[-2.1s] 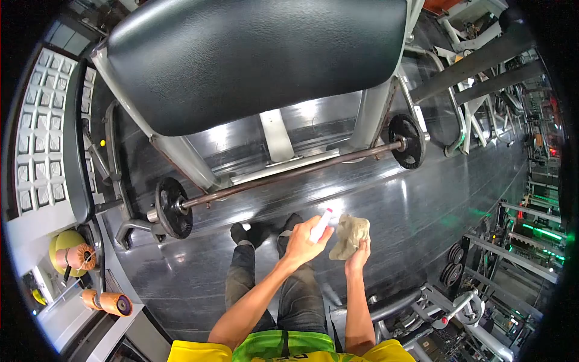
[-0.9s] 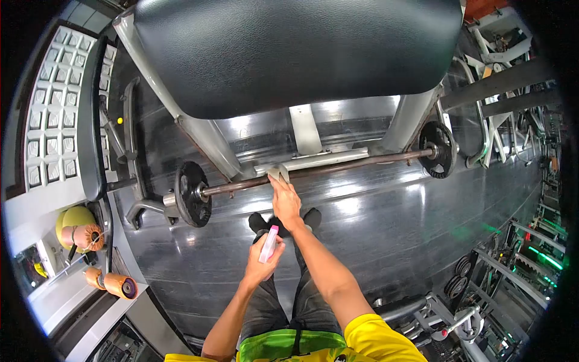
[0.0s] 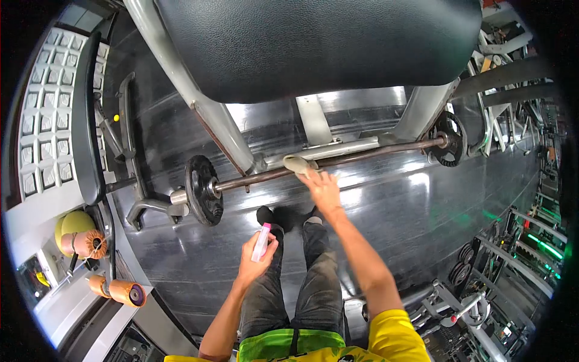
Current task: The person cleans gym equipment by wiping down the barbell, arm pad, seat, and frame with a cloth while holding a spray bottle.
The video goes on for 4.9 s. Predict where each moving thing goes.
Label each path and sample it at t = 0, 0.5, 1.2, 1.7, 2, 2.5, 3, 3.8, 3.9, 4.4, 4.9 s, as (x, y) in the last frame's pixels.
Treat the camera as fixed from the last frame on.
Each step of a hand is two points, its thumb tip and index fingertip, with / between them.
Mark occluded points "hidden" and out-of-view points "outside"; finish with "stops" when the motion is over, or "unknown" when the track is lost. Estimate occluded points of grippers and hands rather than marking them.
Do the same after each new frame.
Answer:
spray bottle with pink nozzle: (261, 243) (272, 243) (267, 245) (284, 242) (284, 245) (282, 246) (277, 244) (296, 244) (298, 245) (312, 243) (314, 242)
beige cleaning cloth: (299, 166) (346, 147) (343, 156) (288, 160) (310, 192) (321, 178) (350, 181) (354, 150) (360, 150) (356, 153) (377, 152)
left hand: (277, 243)/(273, 239) (288, 242)/(284, 239) (282, 243)/(278, 239) (298, 241)/(294, 238) (300, 245)/(296, 242) (297, 246)/(293, 243) (293, 244)/(289, 240) (310, 243)/(306, 240) (311, 243)/(308, 240) (327, 243)/(323, 239) (328, 240)/(325, 237)
right hand: (314, 185)/(301, 176) (347, 167)/(342, 156) (323, 154)/(326, 153) (298, 178)/(289, 172) (320, 180)/(312, 176) (332, 166)/(323, 163) (365, 173)/(355, 167) (365, 168)/(352, 154) (374, 167)/(362, 154) (359, 162)/(353, 151) (368, 143)/(365, 139)

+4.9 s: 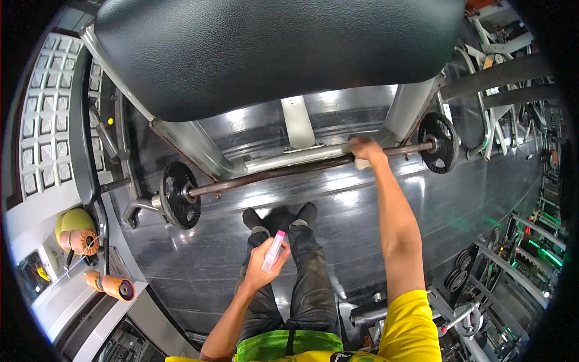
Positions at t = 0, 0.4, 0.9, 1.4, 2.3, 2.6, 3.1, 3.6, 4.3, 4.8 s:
spray bottle with pink nozzle: (273, 252) (279, 250) (280, 251) (281, 253) (286, 254) (299, 253) (311, 251) (310, 249) (284, 233) (294, 234)
beige cleaning cloth: (360, 157) (319, 153) (354, 150) (357, 165) (324, 174) (364, 173) (339, 166) (351, 155) (346, 155) (359, 154)
left hand: (288, 251)/(285, 247) (295, 248)/(292, 245) (293, 253)/(290, 248) (296, 254)/(293, 250) (300, 256)/(297, 252) (314, 255)/(311, 250) (325, 253)/(322, 248) (325, 252)/(323, 246) (299, 236)/(295, 230) (309, 235)/(306, 231)
right hand: (350, 147)/(348, 143) (325, 155)/(320, 155) (346, 178)/(346, 163) (364, 162)/(356, 155) (335, 172)/(331, 166) (378, 169)/(377, 159) (345, 176)/(340, 164) (349, 169)/(348, 155) (351, 166)/(361, 150) (373, 162)/(374, 152)

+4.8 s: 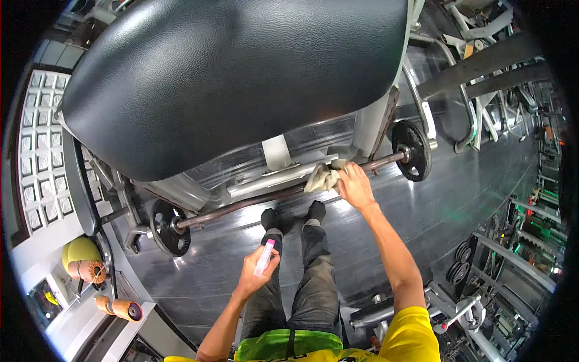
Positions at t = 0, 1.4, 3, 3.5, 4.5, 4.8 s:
spray bottle with pink nozzle: (264, 259) (280, 256) (293, 259) (296, 255) (372, 204) (375, 207)
beige cleaning cloth: (325, 176) (292, 179) (339, 175) (321, 188) (412, 210) (402, 165)
left hand: (277, 259)/(275, 256) (294, 257)/(292, 252) (308, 260)/(305, 255) (311, 256)/(308, 251) (380, 207)/(376, 206) (383, 211)/(379, 209)
right hand: (339, 182)/(340, 172) (306, 179)/(305, 175) (352, 174)/(344, 167) (341, 180)/(331, 174) (426, 213)/(425, 204) (398, 179)/(400, 169)

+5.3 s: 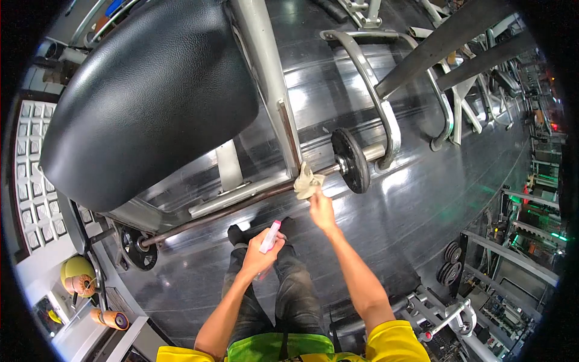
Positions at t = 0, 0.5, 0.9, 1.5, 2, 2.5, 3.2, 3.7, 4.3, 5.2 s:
spray bottle with pink nozzle: (269, 240) (265, 243) (264, 245) (257, 247) (262, 248) (261, 256) (275, 288) (317, 303) (379, 240) (383, 206)
beige cleaning cloth: (308, 182) (303, 186) (273, 197) (330, 163) (286, 198) (325, 201) (354, 229) (381, 242) (408, 211) (389, 148)
left hand: (283, 242)/(282, 239) (280, 244)/(278, 240) (280, 245)/(277, 240) (274, 248)/(271, 244) (278, 250)/(275, 246) (278, 260)/(273, 250) (292, 284)/(290, 275) (337, 303)/(325, 293) (391, 237)/(387, 231) (394, 203)/(388, 202)
right hand: (312, 198)/(312, 189) (294, 204)/(293, 196) (260, 212)/(261, 207) (326, 179)/(327, 170) (277, 214)/(278, 206) (336, 202)/(334, 197) (368, 230)/(364, 223) (400, 240)/(396, 231) (421, 211)/(414, 207) (390, 167)/(389, 155)

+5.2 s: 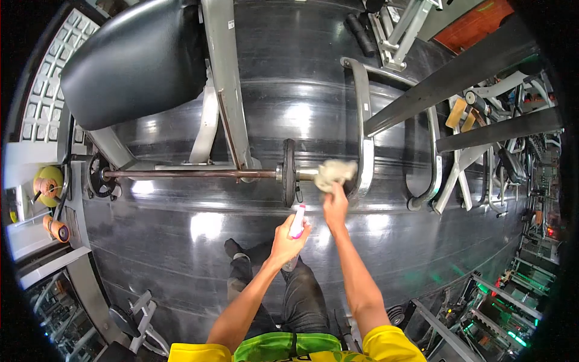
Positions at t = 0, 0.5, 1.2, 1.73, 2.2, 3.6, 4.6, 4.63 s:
spray bottle with pink nozzle: (297, 224) (269, 237) (256, 236) (254, 237) (260, 237) (262, 238) (219, 281) (217, 283)
beige cleaning cloth: (334, 175) (307, 158) (316, 183) (316, 188) (341, 173) (311, 175) (327, 216) (327, 220)
left hand: (309, 226)/(304, 224) (281, 236)/(277, 234) (270, 235)/(266, 232) (268, 237)/(263, 233) (274, 236)/(270, 233) (276, 238)/(272, 235) (238, 278)/(232, 272) (236, 281)/(230, 275)
right hand: (328, 194)/(331, 182) (309, 163)/(312, 162) (320, 200)/(325, 194) (324, 183)/(318, 178) (346, 176)/(341, 171) (304, 167)/(309, 172) (345, 208)/(338, 204) (346, 212)/(338, 207)

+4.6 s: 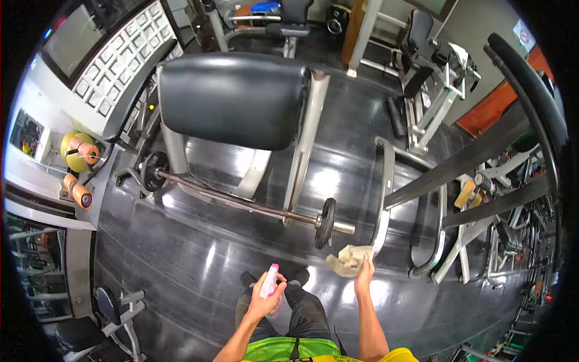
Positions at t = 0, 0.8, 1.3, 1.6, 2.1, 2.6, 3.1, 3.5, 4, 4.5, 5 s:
spray bottle with pink nozzle: (270, 283) (172, 315) (128, 304) (107, 287) (82, 239) (70, 191) (73, 148) (93, 115) (117, 98) (126, 88) (136, 81)
beige cleaning cloth: (350, 261) (271, 267) (204, 263) (175, 241) (135, 198) (111, 158) (109, 137) (127, 131) (130, 136) (172, 72) (154, 107)
left hand: (286, 284)/(282, 279) (183, 313)/(181, 308) (134, 302)/(132, 296) (112, 284)/(110, 280) (85, 235)/(85, 233) (74, 187)/(73, 185) (76, 145)/(76, 144) (95, 116)/(98, 113) (117, 98)/(119, 99) (126, 90)/(128, 91) (136, 84)/(139, 82)
right hand: (365, 256)/(360, 253) (295, 267)/(289, 256) (212, 257)/(212, 250) (179, 233)/(181, 225) (135, 187)/(141, 183) (112, 149)/(118, 146) (109, 132)/(116, 128) (123, 127)/(137, 131) (126, 136)/(137, 138) (164, 85)/(167, 79) (152, 113)/(156, 102)

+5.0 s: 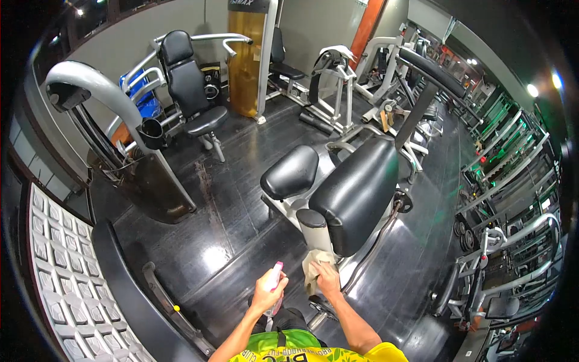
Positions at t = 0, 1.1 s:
beige cleaning cloth: (317, 268) (283, 212)
left hand: (286, 280)/(284, 275) (273, 282)/(271, 277)
right hand: (320, 273)/(313, 263) (292, 211)/(294, 210)

